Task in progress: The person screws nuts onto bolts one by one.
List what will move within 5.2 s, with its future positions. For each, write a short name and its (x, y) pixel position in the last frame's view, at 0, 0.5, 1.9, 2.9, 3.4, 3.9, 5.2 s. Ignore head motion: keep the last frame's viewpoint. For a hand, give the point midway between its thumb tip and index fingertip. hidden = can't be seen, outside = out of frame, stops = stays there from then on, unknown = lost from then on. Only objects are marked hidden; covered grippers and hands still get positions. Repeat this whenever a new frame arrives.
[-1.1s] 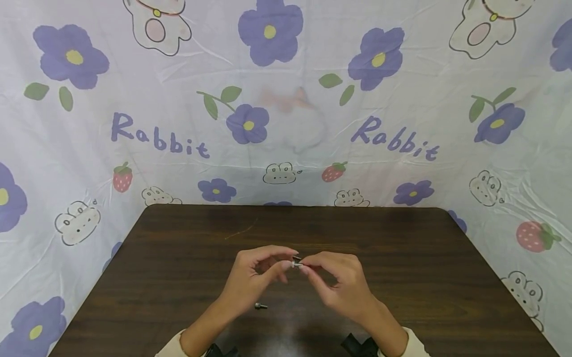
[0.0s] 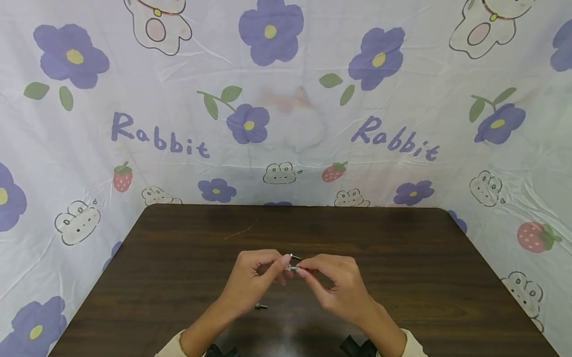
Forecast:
silver bolt with nut: (292, 269) (294, 264) (279, 275) (271, 289) stops
left hand: (295, 257) (297, 256) (281, 266) (276, 278) (277, 272) (287, 251) (297, 251)
right hand: (301, 262) (304, 260) (286, 267) (280, 280) (288, 277) (310, 262) (314, 255)

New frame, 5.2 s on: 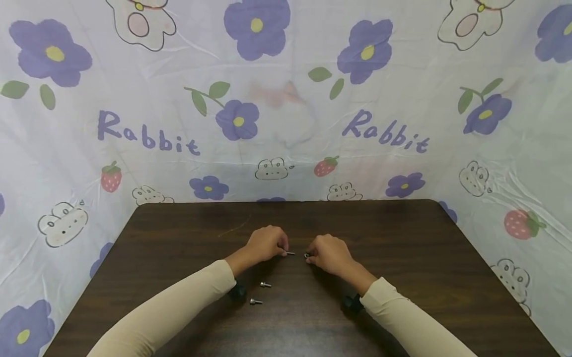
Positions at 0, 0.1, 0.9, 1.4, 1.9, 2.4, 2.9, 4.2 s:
silver bolt: (289, 253) (288, 253) (285, 253) (286, 250) (280, 244) (282, 240) (288, 244) (287, 239)
silver hex nut: (307, 255) (306, 255) (307, 257) (308, 255) (309, 244) (303, 239) (297, 245) (296, 240)
left hand: (291, 246) (291, 245) (289, 245) (289, 243) (284, 238) (283, 235) stops
right hand: (307, 250) (308, 250) (310, 252) (310, 247) (309, 241) (303, 237) (297, 242) (295, 236)

